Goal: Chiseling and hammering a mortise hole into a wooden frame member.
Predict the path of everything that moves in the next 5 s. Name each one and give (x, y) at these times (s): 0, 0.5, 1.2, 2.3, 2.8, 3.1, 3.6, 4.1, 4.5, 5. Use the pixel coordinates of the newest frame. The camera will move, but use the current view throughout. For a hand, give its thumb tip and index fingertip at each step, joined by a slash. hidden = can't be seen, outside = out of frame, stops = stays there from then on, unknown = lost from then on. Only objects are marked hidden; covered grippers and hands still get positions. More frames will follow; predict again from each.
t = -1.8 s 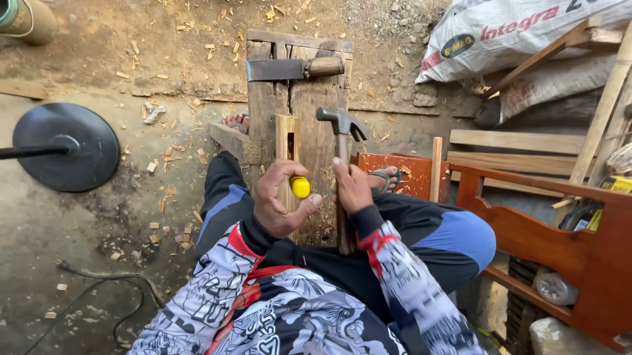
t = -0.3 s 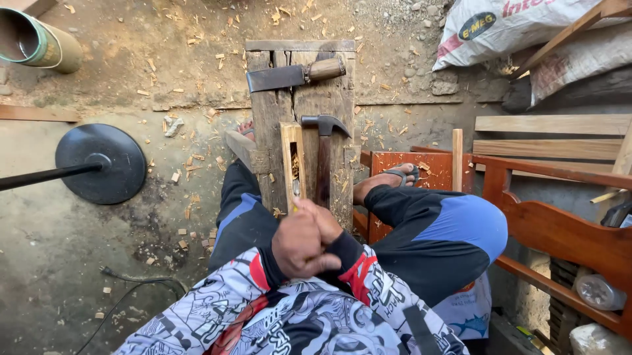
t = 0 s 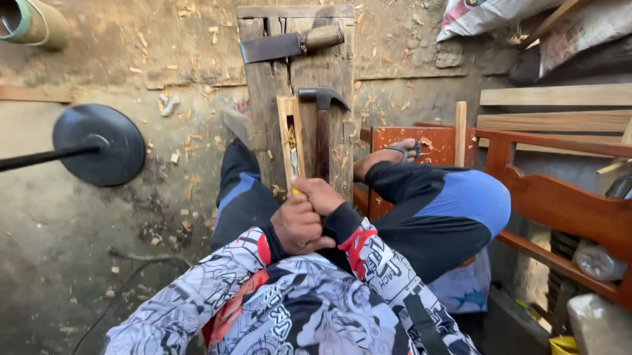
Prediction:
yellow-handled chisel: (295, 185) (312, 174) (318, 218) (296, 182) (294, 177) (298, 179) (292, 192) (238, 120) (267, 116) (269, 137)
claw hammer: (323, 136) (323, 136) (323, 136) (323, 136) (323, 136) (323, 136) (323, 136) (332, 136) (353, 143) (386, 144)
left hand: (328, 247)/(309, 237) (328, 245)/(325, 240) (305, 186)/(308, 189) (311, 208)/(294, 210) (306, 186)/(293, 197) (305, 207)/(294, 211) (307, 206)/(305, 181) (270, 115)/(259, 114) (289, 130)/(281, 96) (286, 152)/(282, 129)
right hand: (294, 186)/(291, 204) (316, 181)/(306, 193) (321, 197)/(305, 224) (309, 175)/(291, 185) (306, 174)/(287, 180) (307, 176)/(290, 189) (318, 163)/(300, 178) (321, 156)/(342, 145) (345, 152)/(347, 150) (370, 167)/(374, 154)

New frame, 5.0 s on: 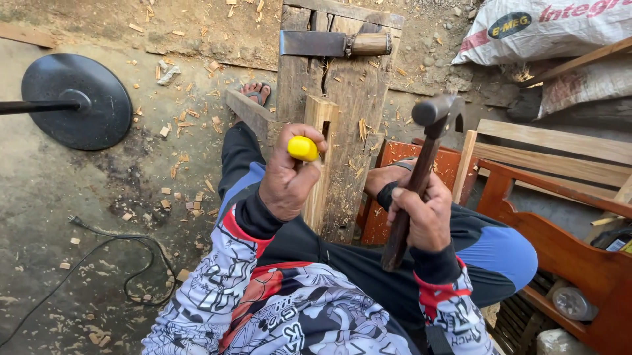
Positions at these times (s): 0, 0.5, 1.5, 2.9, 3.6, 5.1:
yellow-handled chisel: (303, 149) (327, 154) hidden (321, 171) (343, 76) (323, 104)
claw hammer: (420, 173) (410, 180) (401, 186) (352, 186) (414, 177) (431, 236)
left hand: (318, 167)/(320, 144) (358, 174)/(358, 148) (354, 198)/(347, 183) (333, 178)/(338, 151) (384, 81)/(358, 97) (369, 117)/(340, 125)
right hand: (399, 192)/(404, 179) (395, 216)/(389, 191) (407, 232)/(419, 207) (363, 213)/(387, 208) (409, 194)/(394, 206) (434, 247)/(408, 251)

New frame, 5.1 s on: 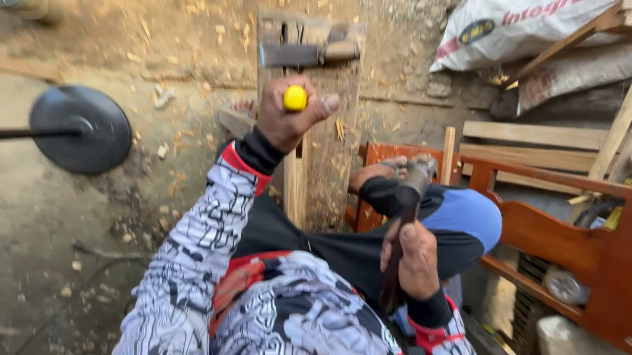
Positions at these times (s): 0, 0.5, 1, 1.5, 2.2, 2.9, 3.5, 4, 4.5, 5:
yellow-handled chisel: (295, 101) (309, 146) (297, 83) (317, 119) (305, 89) (300, 90) (309, 86) (309, 82) (316, 98) (310, 95)
claw hammer: (407, 217) (437, 222) (461, 141) (442, 128) (452, 121) (441, 124) (434, 122) (436, 125) (429, 127) (426, 128)
left hand: (335, 108)/(313, 119) (341, 141)/(318, 150) (325, 53)/(313, 69) (344, 97)/(326, 107) (329, 53)/(314, 71) (321, 51)/(310, 70) (342, 36)/(325, 55) (339, 39)/(324, 55) (346, 73)/(330, 89) (334, 75)/(318, 93)
right hand: (411, 227)/(391, 236) (444, 234)/(417, 237) (468, 151)/(433, 160) (450, 129)/(424, 136) (468, 125)/(428, 139) (456, 125)/(420, 142) (447, 125)/(413, 144) (448, 127)/(415, 146) (444, 129)/(411, 147) (439, 126)/(409, 145)

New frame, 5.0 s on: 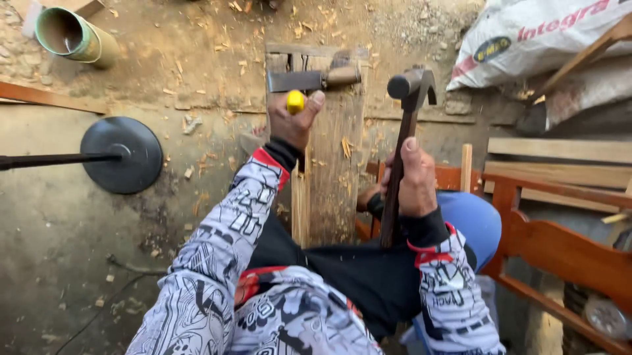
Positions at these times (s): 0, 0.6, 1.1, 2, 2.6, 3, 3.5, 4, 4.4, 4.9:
yellow-handled chisel: (297, 113) (299, 99) (274, 110) (305, 203) (234, 119) (243, 127) (276, 131) (280, 124) (295, 163) (287, 173)
claw hammer: (405, 138) (398, 138) (406, 143) (394, 144) (387, 168) (373, 169) (329, 144) (315, 138) (320, 146) (366, 219)
left hand: (319, 94)/(306, 110) (338, 81)/(318, 95) (303, 91)/(291, 105) (333, 205)/(311, 209) (264, 112)/(244, 106) (274, 124)/(257, 123) (308, 151)/(302, 141) (311, 148)/(310, 117) (319, 165)/(308, 157) (323, 196)/(299, 186)
right hand: (415, 136)/(392, 156) (409, 144)/(386, 165) (417, 142)/(393, 162) (403, 143)/(385, 164) (387, 166)/(377, 180) (373, 176)/(365, 185) (327, 172)/(338, 171) (303, 178)/(326, 172) (314, 164)/(334, 173) (332, 231)/(345, 230)

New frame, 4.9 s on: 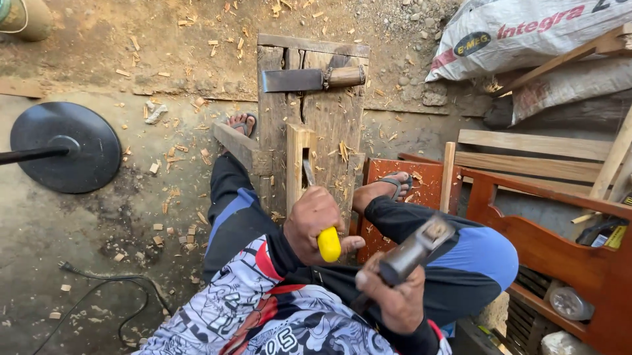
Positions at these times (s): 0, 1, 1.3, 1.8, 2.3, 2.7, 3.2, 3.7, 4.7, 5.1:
yellow-handled chisel: (321, 217) (330, 186) (338, 183) (332, 186) (334, 182) (320, 224) (336, 213) (336, 198) (336, 200) (318, 231)
claw hammer: (400, 264) (355, 224) (363, 247) (362, 239) (338, 230) (371, 252) (397, 280) (369, 233) (422, 280) (402, 308)
left hand: (363, 246)/(336, 233) (367, 192)/(349, 195) (362, 192)/(349, 185) (360, 186)/(345, 177) (357, 192)/(341, 187) (350, 244)/(326, 237) (368, 214)/(345, 219) (365, 206)/(348, 202) (359, 207)/(348, 196) (355, 256)/(330, 247)
right hand: (364, 276)/(376, 274) (368, 247)/(371, 238) (389, 266)/(387, 252) (381, 232)/(378, 230) (369, 235)/(368, 241) (386, 260)/(361, 269) (402, 294)/(374, 272) (381, 255)/(382, 240) (426, 291)/(401, 266) (412, 308)/(381, 296)

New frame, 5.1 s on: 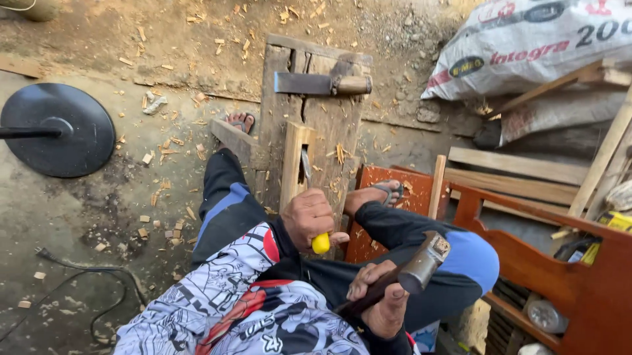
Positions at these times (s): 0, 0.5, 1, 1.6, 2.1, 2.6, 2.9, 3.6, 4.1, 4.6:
yellow-handled chisel: (314, 212) (339, 200) (335, 175) (333, 172) (332, 177) (308, 202) (310, 211) (316, 171) (292, 141) (289, 124)
claw hammer: (395, 281) (396, 288) (438, 295) (476, 269) (443, 297) (356, 208) (330, 179) (319, 171) stops
wide chisel with wooden handle: (322, 84) (322, 84) (322, 84) (322, 84) (322, 84) (322, 84) (322, 84) (326, 64) (413, 168) (388, 198)
left hand: (349, 238)/(325, 228) (378, 209)/(362, 206) (363, 177)/(344, 178) (360, 175)/(344, 175) (357, 169)/(339, 167) (332, 215)/(317, 215) (336, 224)/(323, 220) (352, 205)/(328, 191) (303, 149)/(294, 150) (299, 116)/(292, 121)
right hand: (401, 288)/(371, 279) (384, 300)/(366, 285) (520, 321)/(493, 289) (552, 252)/(534, 250) (516, 301)/(474, 270) (364, 193)/(350, 213) (326, 190)/(327, 203) (353, 86)/(356, 65) (405, 187)/(414, 182) (386, 204)/(394, 204)

